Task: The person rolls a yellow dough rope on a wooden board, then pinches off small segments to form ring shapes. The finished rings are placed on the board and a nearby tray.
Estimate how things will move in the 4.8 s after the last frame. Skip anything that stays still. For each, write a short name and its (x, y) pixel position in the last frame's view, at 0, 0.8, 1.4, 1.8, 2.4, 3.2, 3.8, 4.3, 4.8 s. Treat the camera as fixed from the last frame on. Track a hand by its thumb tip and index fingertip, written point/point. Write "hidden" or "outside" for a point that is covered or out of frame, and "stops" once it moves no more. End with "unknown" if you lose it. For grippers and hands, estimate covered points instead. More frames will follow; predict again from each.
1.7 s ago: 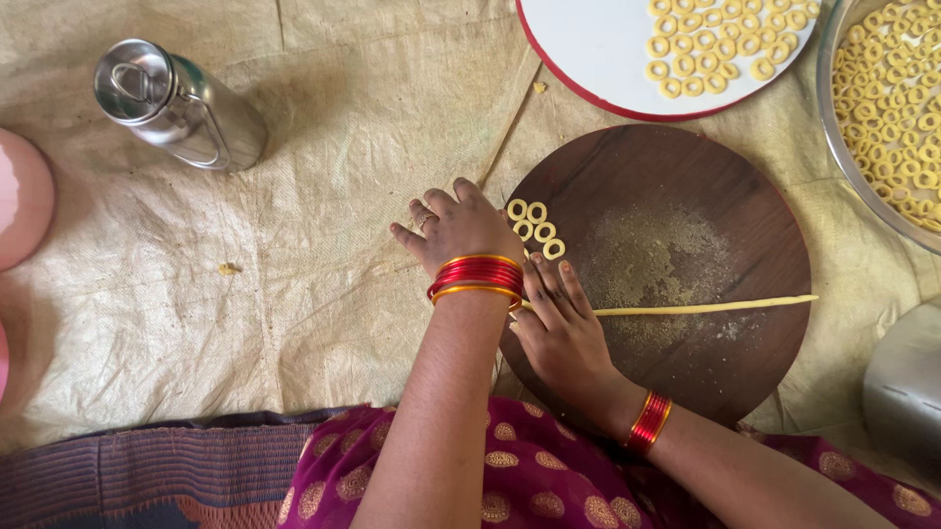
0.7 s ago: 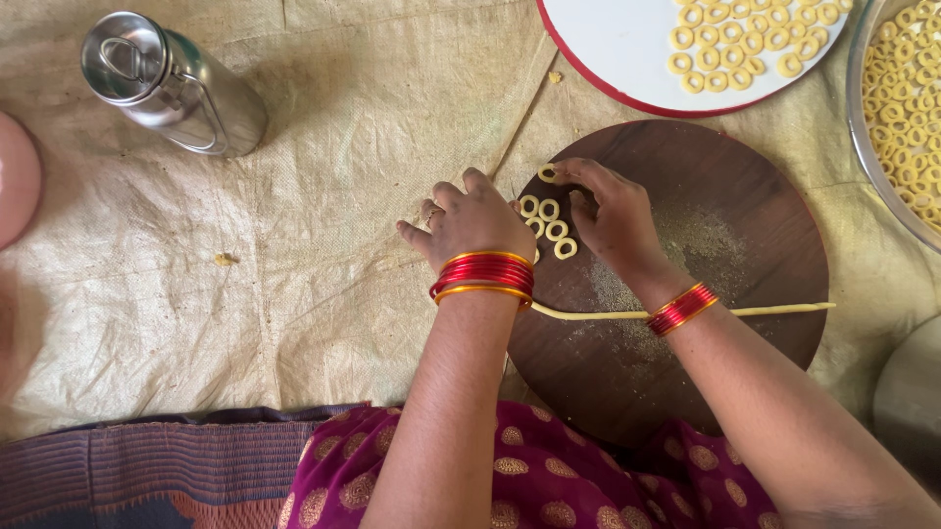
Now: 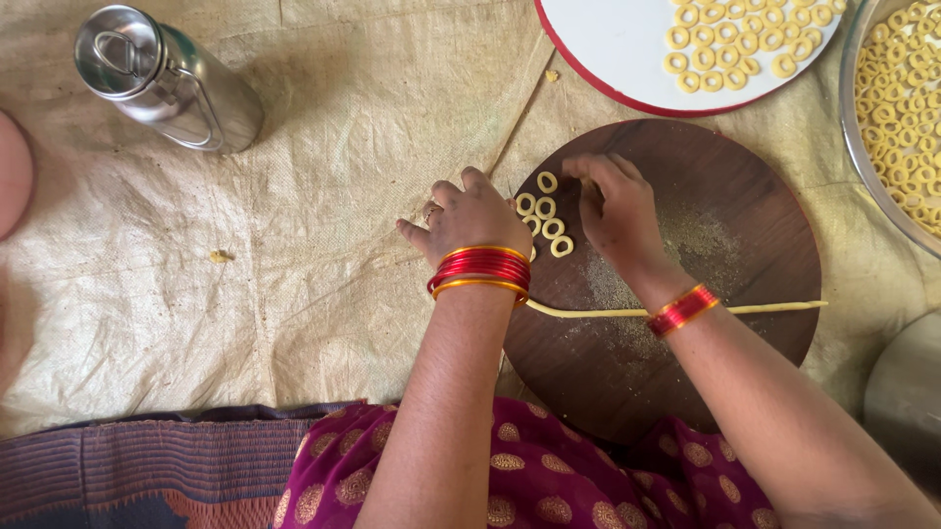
yellow dough ring: (562, 245) (585, 220) (571, 171) stops
yellow dough ring: (553, 228) (553, 228) (553, 228) (561, 198) (563, 184) (568, 176) stops
yellow dough ring: (544, 207) (544, 207) (544, 207) (544, 207) (544, 207) (586, 179) (588, 183) stops
yellow dough ring: (525, 203) (525, 203) (525, 203) (525, 203) (525, 203) (525, 203) (523, 203) (544, 207) (537, 207)
right hand: (593, 191)/(570, 176) (581, 225)/(601, 175) (584, 172)/(583, 134) (590, 222)/(574, 211) (570, 216)/(557, 203) (597, 186)/(596, 180) (560, 207)/(528, 192) (567, 213)/(543, 201) (545, 240)/(537, 221)

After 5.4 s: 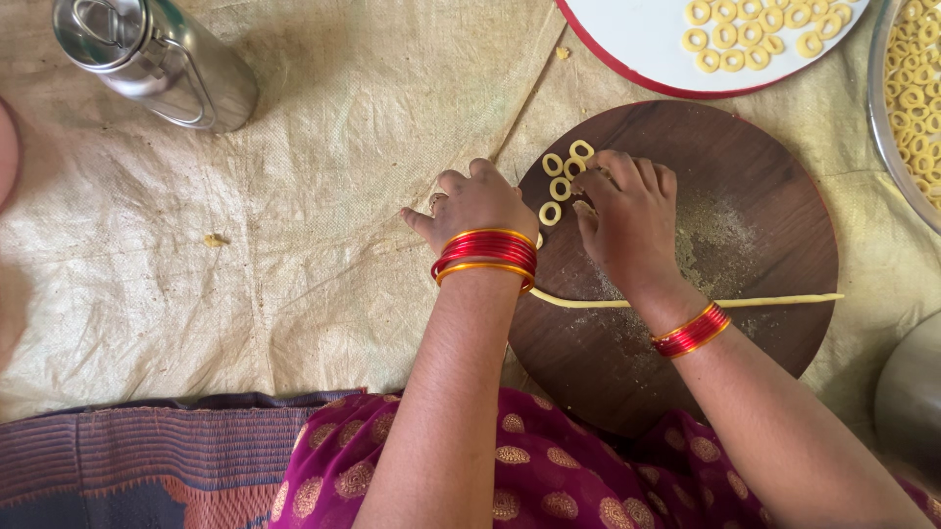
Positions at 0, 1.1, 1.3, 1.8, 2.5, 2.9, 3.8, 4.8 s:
yellow dough rope: (718, 303) (718, 303) (718, 303) (718, 303) (718, 303) (718, 303) (683, 294) (704, 261)
yellow dough ring: (581, 151) (603, 143) (609, 149) stops
yellow dough ring: (560, 188) (575, 176) stops
yellow dough ring: (537, 240) (537, 240) (537, 240) (537, 239) (622, 158) (626, 165) stops
right hand: (581, 208)/(580, 186) (614, 151)/(611, 109) (628, 159)/(614, 125) (531, 247)/(537, 232) (635, 151)/(634, 142) (561, 252)/(582, 209) (490, 259)/(522, 190) (541, 233)/(573, 166)

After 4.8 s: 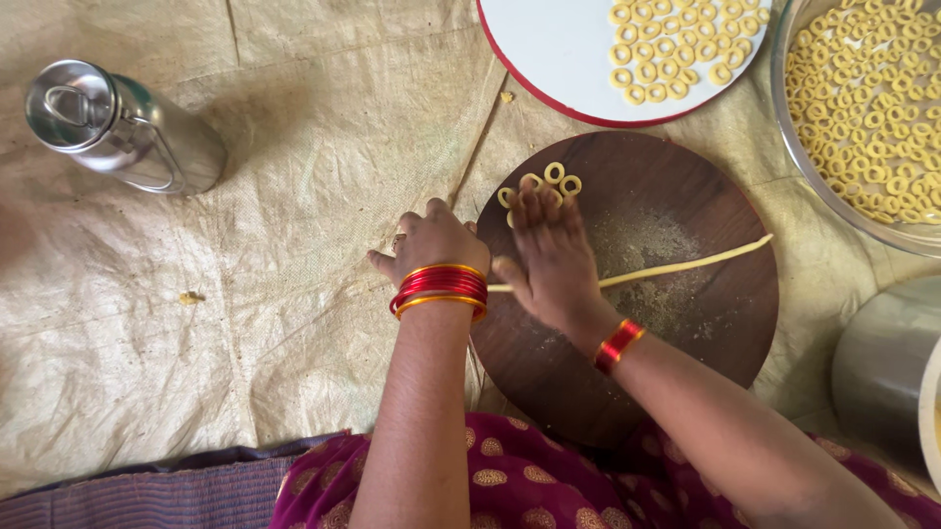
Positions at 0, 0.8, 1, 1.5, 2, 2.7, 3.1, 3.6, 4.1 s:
yellow dough rope: (625, 276) (653, 284) (657, 304) (631, 320) (635, 323) (625, 288) (642, 339) (687, 283) (686, 358)
left hand: (466, 233)/(435, 211) (458, 232)/(426, 205) (450, 243)/(423, 213) (449, 240)/(424, 216) (441, 245)/(420, 213) (444, 245)/(422, 210) (449, 235)/(421, 208) stops
right hand: (498, 258)/(520, 194) (551, 245)/(577, 185) (548, 288)/(571, 223) (587, 311)/(602, 253) (594, 329)/(612, 265) (512, 279)/(530, 216) (508, 392)/(512, 320) (470, 307)/(479, 240) (470, 373)/(471, 303)

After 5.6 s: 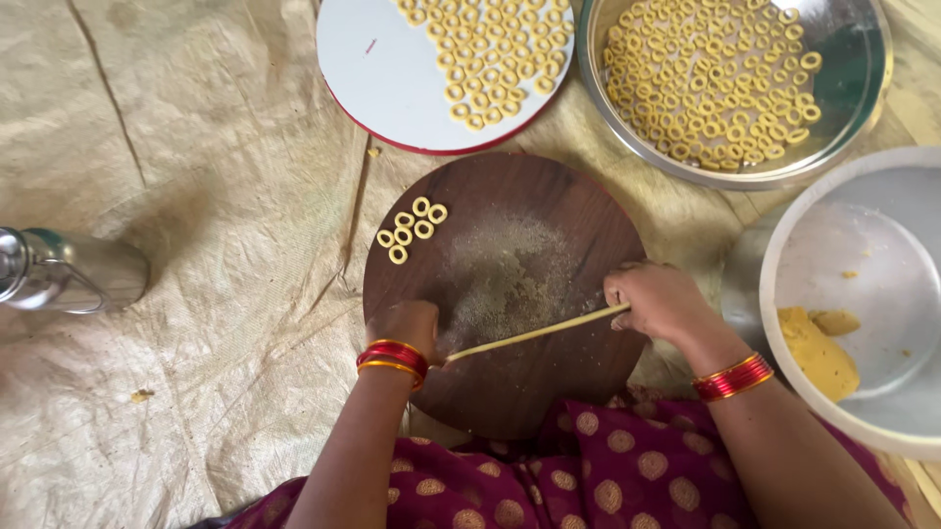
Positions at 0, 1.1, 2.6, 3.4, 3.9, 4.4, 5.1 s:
yellow dough rope: (537, 334) (533, 237) (513, 232) (520, 233) (512, 236) (522, 237) (522, 238)
left hand: (444, 367)/(427, 336) (426, 309)/(427, 307) (431, 318)/(432, 327) (388, 291)/(375, 300) (371, 275)/(360, 287) stops
right hand: (616, 328)/(619, 304) (610, 241)/(603, 234) (606, 278)/(609, 249) (413, 389)/(398, 324) (430, 402)/(407, 329) (435, 410)/(409, 341) (430, 339)/(401, 282)

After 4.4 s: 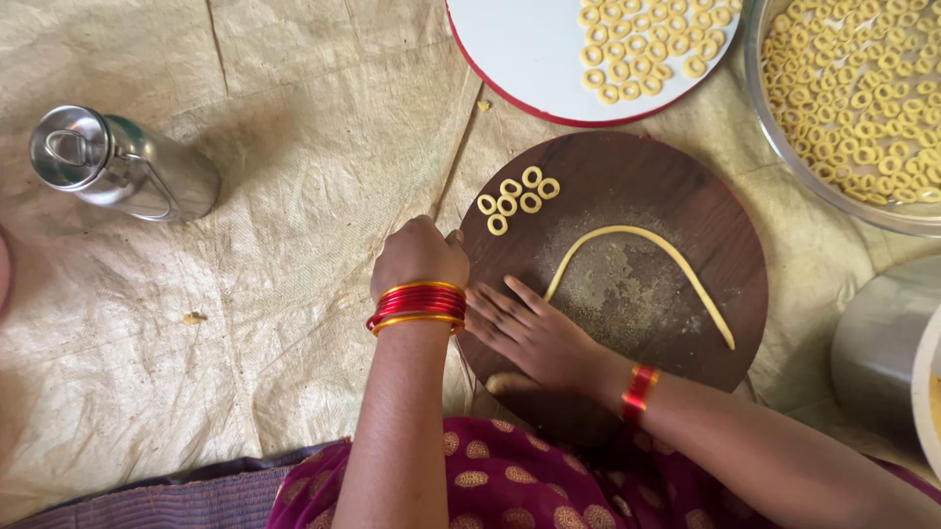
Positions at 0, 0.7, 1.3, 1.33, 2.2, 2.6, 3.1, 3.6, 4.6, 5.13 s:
yellow dough rope: (617, 228) (620, 230) (623, 230) (621, 230) (629, 234) (637, 231) (600, 234) (604, 231) (630, 221) (640, 217)
right hand: (486, 391)/(468, 313) (494, 316)/(472, 249) (485, 318)/(463, 257) (491, 325)/(467, 263) (553, 292)/(560, 219) (532, 249)/(538, 173) (605, 204)/(642, 155) (614, 198)/(652, 151) (652, 233)/(693, 189) (792, 215)/(794, 187)

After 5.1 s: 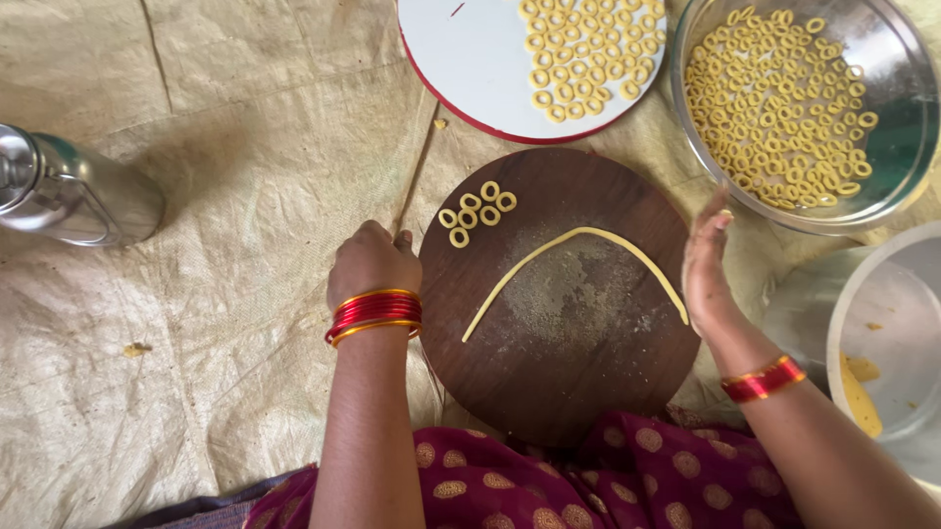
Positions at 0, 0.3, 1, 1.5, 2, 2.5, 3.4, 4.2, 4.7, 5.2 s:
yellow dough rope: (582, 229) (580, 232) (585, 231) (571, 224) (566, 206) (590, 224) (591, 263) (590, 255) (593, 252) (595, 260)
left hand: (408, 239)/(393, 258) (411, 241)/(392, 254) (408, 240)/(389, 253) (448, 261)/(415, 260) (439, 292)/(436, 287) (510, 317)/(505, 315) (544, 327)/(546, 332) (527, 284)/(527, 283) (527, 288)/(523, 273) (523, 293)/(523, 283)
right hand: (710, 222)/(709, 198) (641, 259)/(676, 224) (635, 273)/(670, 232) (639, 279)/(663, 253) (557, 306)/(547, 306) (549, 326)/(532, 273) (556, 300)/(551, 283) (546, 311)/(537, 289) (548, 306)/(538, 292) (550, 304)/(536, 299)

